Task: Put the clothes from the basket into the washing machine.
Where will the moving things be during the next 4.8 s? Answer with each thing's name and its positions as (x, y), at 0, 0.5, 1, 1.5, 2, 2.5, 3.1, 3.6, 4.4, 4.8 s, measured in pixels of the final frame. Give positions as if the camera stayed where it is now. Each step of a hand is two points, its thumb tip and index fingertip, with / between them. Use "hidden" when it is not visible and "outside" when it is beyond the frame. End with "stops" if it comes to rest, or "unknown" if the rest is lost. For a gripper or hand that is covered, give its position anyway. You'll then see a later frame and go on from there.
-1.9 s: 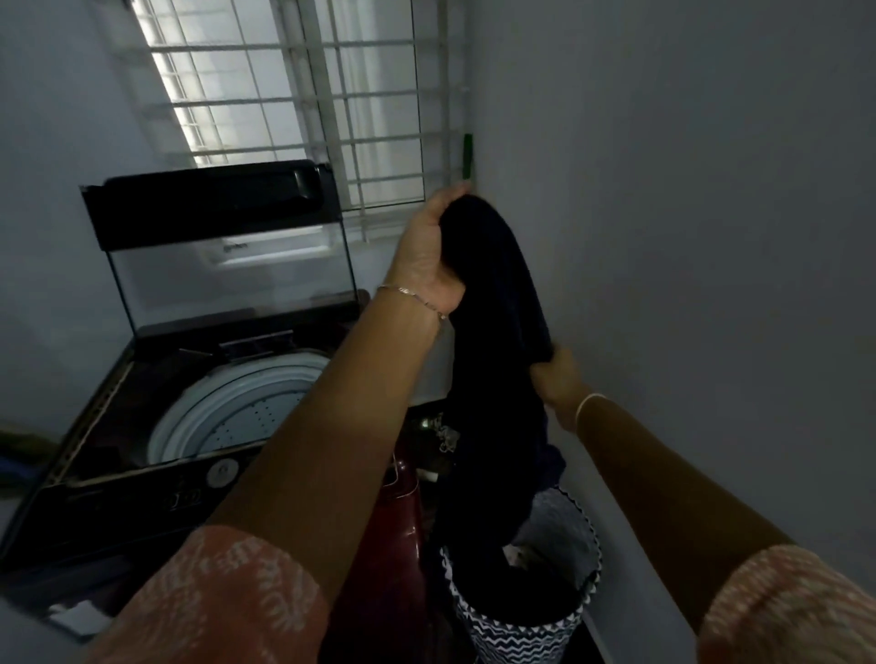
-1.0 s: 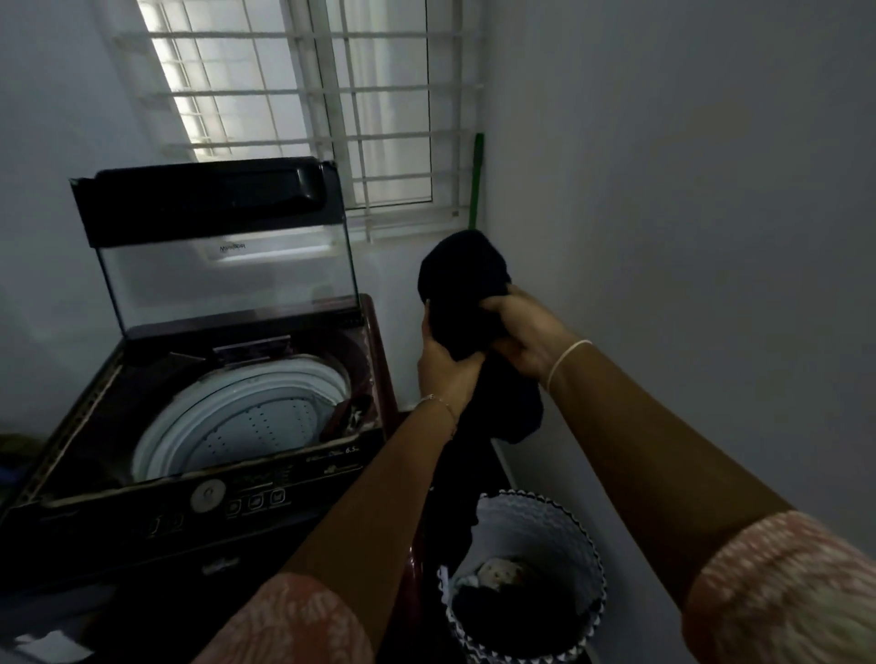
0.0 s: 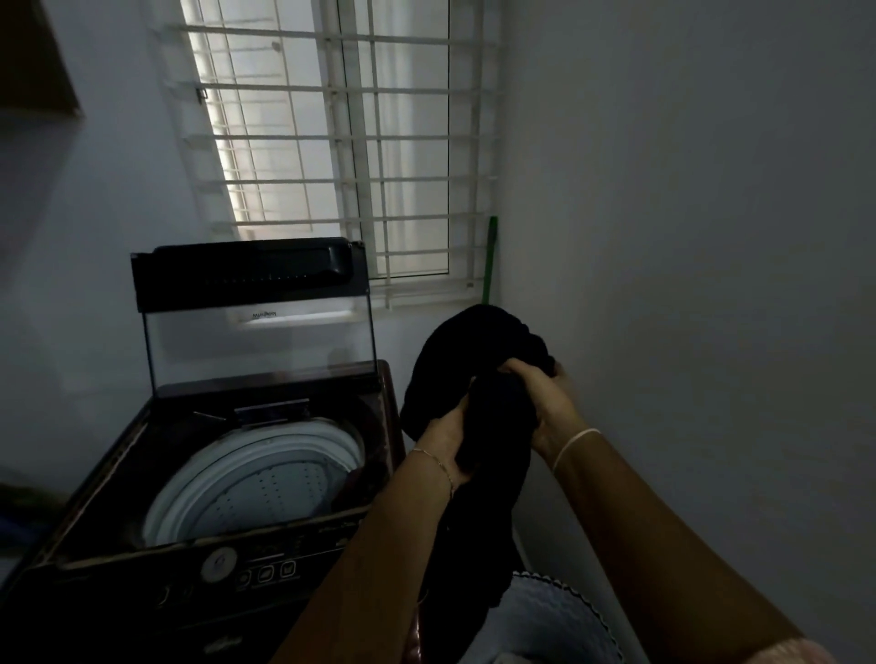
dark navy garment: (482, 404) (468, 389) (453, 407) (399, 385) (348, 385) (297, 400) (312, 334) (345, 322) (375, 354) (360, 352)
left hand: (482, 386)/(487, 413) (508, 455)/(407, 370) (469, 410)/(415, 362) (381, 354)/(381, 362) (304, 365)/(339, 364) (234, 385)/(284, 401) (252, 340)/(273, 359) (297, 333)/(335, 346) (320, 351)/(349, 368) (319, 360)/(323, 373)
right hand: (496, 364)/(506, 354) (474, 349)/(494, 337) (438, 357)/(440, 353) (401, 417)/(425, 379) (408, 454)/(407, 457) (363, 385)/(316, 394) (372, 312)/(336, 317) (386, 310)/(344, 317) (405, 355)/(375, 359) (357, 372)/(357, 358)

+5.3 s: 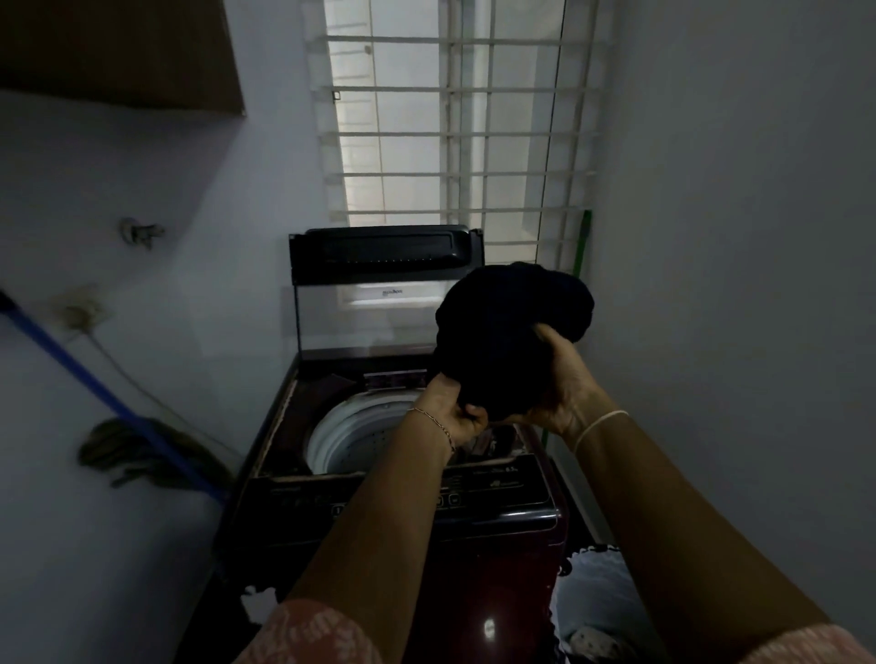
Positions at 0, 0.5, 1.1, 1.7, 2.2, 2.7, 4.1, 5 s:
dark navy garment: (504, 335) (446, 346) (391, 399) (404, 457) (412, 469) (409, 467) hidden hidden
left hand: (471, 369)/(477, 377) (383, 349)/(402, 378) (381, 371)/(372, 386) (396, 452)/(389, 462) (388, 454)/(385, 468) (392, 453)/(390, 463) (603, 413)/(610, 410) (598, 595)/(605, 602)
right hand: (523, 321)/(491, 347) (461, 342)/(466, 346) (402, 380)/(401, 383) (407, 437)/(411, 452) unknown

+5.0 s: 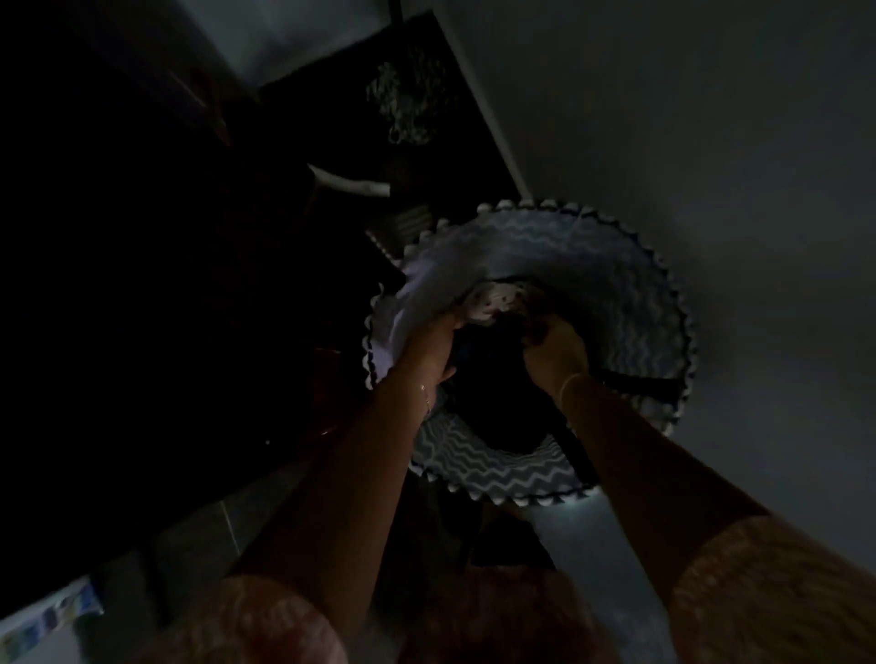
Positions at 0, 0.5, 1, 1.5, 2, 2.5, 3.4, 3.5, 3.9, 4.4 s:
blue striped shirt: (495, 383) (495, 376) (495, 370) (504, 385) outside hidden hidden hidden hidden hidden

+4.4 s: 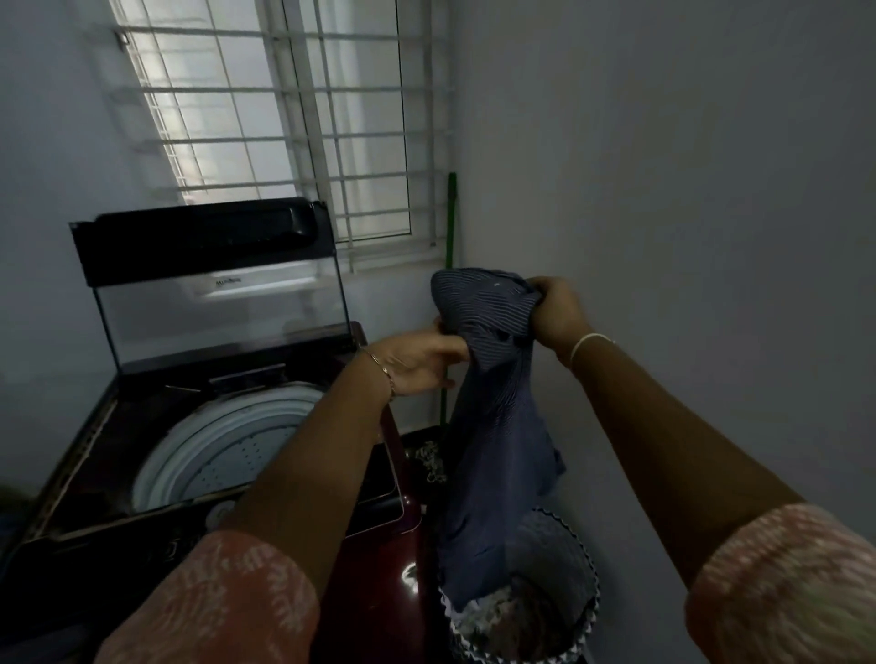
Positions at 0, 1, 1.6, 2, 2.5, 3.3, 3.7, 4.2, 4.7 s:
blue striped shirt: (495, 411) (489, 382) (512, 350) (513, 342) (486, 329) (452, 313) (479, 326) (493, 339) (466, 351)
left hand: (483, 360)/(490, 320) (505, 306)/(491, 302) (493, 277)/(497, 292) (457, 318)/(448, 344) (470, 273)/(488, 294) (423, 314)/(450, 308) (403, 308)/(412, 314) (482, 298)/(482, 314) (472, 316)/(473, 326)
right hand: (534, 306)/(511, 295) (527, 346)/(539, 315) (531, 372)/(525, 372) (546, 299)/(529, 298) (490, 268)/(465, 282) (462, 287)/(457, 310) (477, 303)/(505, 305) (485, 326)/(522, 301) (506, 326)/(492, 314)

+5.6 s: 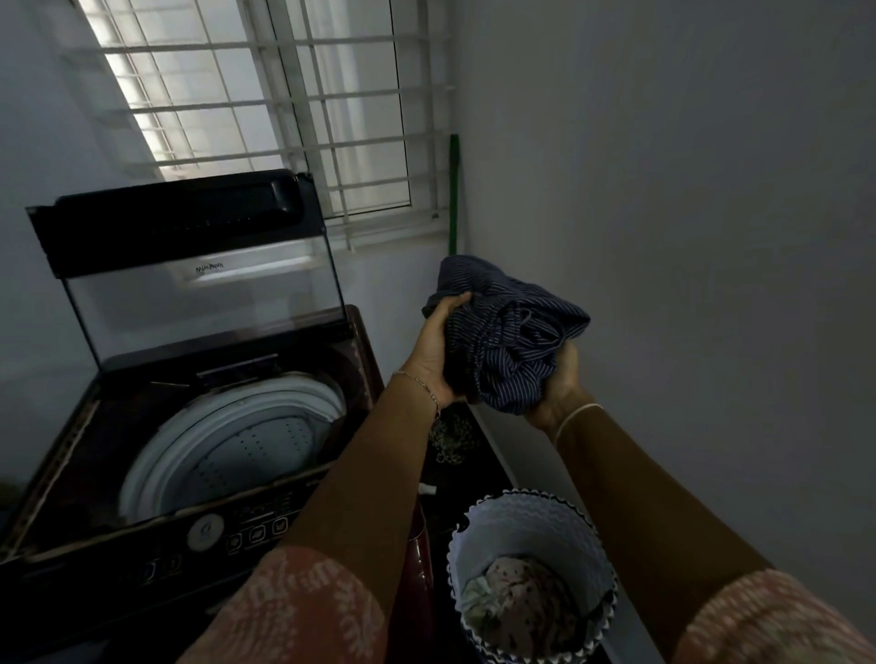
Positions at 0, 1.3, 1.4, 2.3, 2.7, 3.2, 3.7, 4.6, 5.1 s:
blue striped shirt: (504, 335) (233, 388) (216, 396) (247, 490) (249, 475) hidden hidden hidden hidden
pink striped floral garment: (526, 604) (526, 604) (526, 604) (526, 604) (526, 604) (526, 604) (526, 604) (524, 580) (524, 580)
left hand: (474, 296)/(501, 311) (187, 386)/(209, 381) (179, 398)/(194, 397) (221, 484)/(225, 494) (224, 479)/(228, 490) (264, 390)/(277, 381) (455, 380)/(466, 373) (505, 566)/(507, 574) unknown
right hand: (547, 320)/(500, 319) (278, 348)/(249, 358) (257, 349)/(225, 365) (261, 504)/(266, 491) (262, 480)/(267, 483) (299, 374)/(288, 368) (489, 381)/(477, 374) (529, 608)/(537, 610) unknown

